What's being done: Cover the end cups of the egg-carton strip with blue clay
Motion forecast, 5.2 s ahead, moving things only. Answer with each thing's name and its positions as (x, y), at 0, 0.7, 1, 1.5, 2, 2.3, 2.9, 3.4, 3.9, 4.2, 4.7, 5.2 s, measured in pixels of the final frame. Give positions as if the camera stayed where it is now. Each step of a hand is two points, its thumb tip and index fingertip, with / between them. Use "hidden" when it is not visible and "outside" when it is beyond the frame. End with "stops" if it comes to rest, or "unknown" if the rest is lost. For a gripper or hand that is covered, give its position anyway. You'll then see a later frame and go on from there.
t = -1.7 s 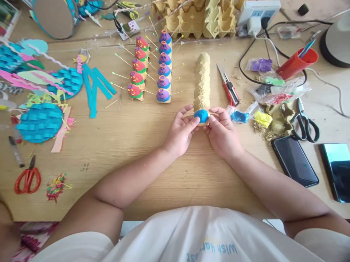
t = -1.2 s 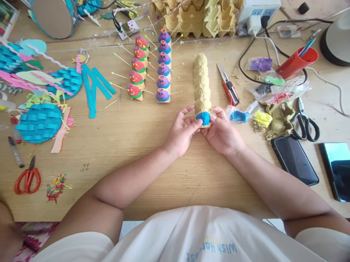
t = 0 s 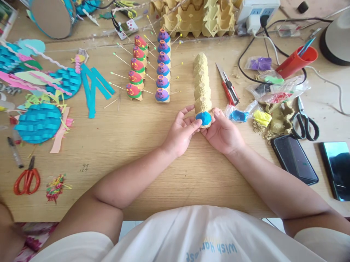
right hand: (211, 109)/(215, 115) (208, 113)/(214, 110) (207, 114)/(214, 111) (207, 115)/(215, 112) (208, 115)/(215, 113) (207, 115)/(215, 113) (207, 115)/(214, 114) (206, 117)/(213, 112) (206, 117)/(214, 113) (207, 114)/(214, 113) (209, 111)/(214, 114) (208, 114)/(213, 108)

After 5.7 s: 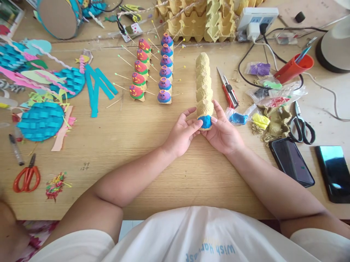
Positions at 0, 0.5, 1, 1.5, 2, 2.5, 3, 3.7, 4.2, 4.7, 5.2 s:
egg-carton strip with blue clay tip: (204, 90) (206, 87) (207, 81) (207, 75) (209, 69) (209, 72) (210, 69) (209, 71) (209, 72) (207, 80) (206, 84)
right hand: (209, 118)/(211, 101) (209, 118)/(211, 98) (206, 122)/(211, 98) (206, 124)/(210, 97) (204, 125)/(211, 97) (205, 123)/(211, 99) (204, 124)/(211, 99) (204, 122)/(211, 100) (206, 121)/(210, 99) (203, 123)/(208, 96) (205, 120)/(208, 95)

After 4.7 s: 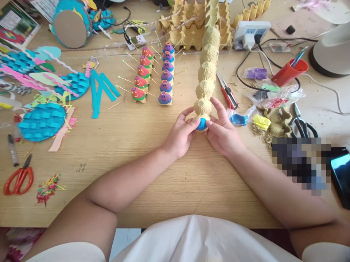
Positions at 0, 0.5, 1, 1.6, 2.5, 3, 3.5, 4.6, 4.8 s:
egg-carton strip with blue clay tip: (207, 80) (206, 84) (205, 94) (204, 94) (203, 93) (202, 93) stops
right hand: (203, 122)/(207, 97) (205, 119)/(208, 96) (207, 115)/(208, 99) (207, 114)/(208, 101) (200, 123)/(203, 109) (200, 124)/(204, 109) (201, 124)/(204, 110) (202, 121)/(204, 110) (202, 121)/(203, 110)

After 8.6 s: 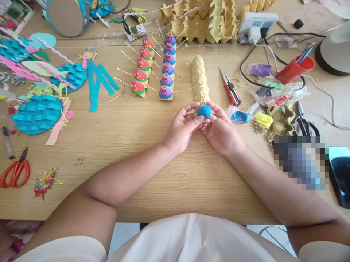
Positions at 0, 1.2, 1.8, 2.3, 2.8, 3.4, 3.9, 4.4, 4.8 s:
egg-carton strip with blue clay tip: (200, 87) (202, 88) (202, 88) (202, 88) (202, 87) (202, 88) (201, 85) (203, 77) (209, 76)
left hand: (207, 115)/(198, 105) (200, 110)/(195, 102) (204, 114)/(195, 102) (204, 114)/(195, 102) (201, 110)/(194, 103) (201, 110)/(195, 104) (207, 116)/(196, 106) (204, 110)/(195, 108) (205, 111)/(198, 110)
right hand: (208, 113)/(208, 104) (208, 112)/(207, 107) (208, 111)/(208, 107) (208, 111)/(208, 106) (205, 115)/(206, 105) (206, 116)/(206, 105) (207, 114)/(205, 107) (217, 107)/(217, 106) (217, 107)/(221, 106)

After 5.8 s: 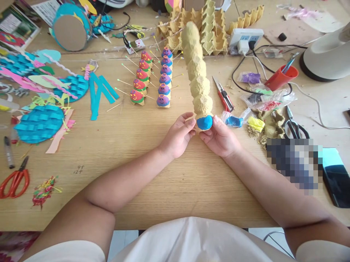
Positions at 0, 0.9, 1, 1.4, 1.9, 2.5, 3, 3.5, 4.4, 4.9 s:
egg-carton strip with blue clay tip: (199, 79) (206, 71) (206, 70) (203, 72) (205, 73) (203, 73) (202, 73) (212, 76) stops
left hand: (196, 116)/(191, 114) (202, 121)/(198, 122) (203, 122)/(198, 123) (200, 119)/(196, 125) (195, 113)/(195, 125) (201, 121)/(195, 126) (197, 114)/(191, 127) (196, 109)/(195, 126) (199, 113)/(195, 127) (199, 113)/(195, 127)
right hand: (212, 114)/(208, 123) (206, 119)/(205, 126) (206, 119)/(205, 126) (204, 121)/(203, 126) (203, 121)/(202, 127) (200, 122)/(200, 129) (201, 122)/(201, 130) (202, 119)/(202, 128) (201, 119)/(201, 125) (199, 122)/(201, 126)

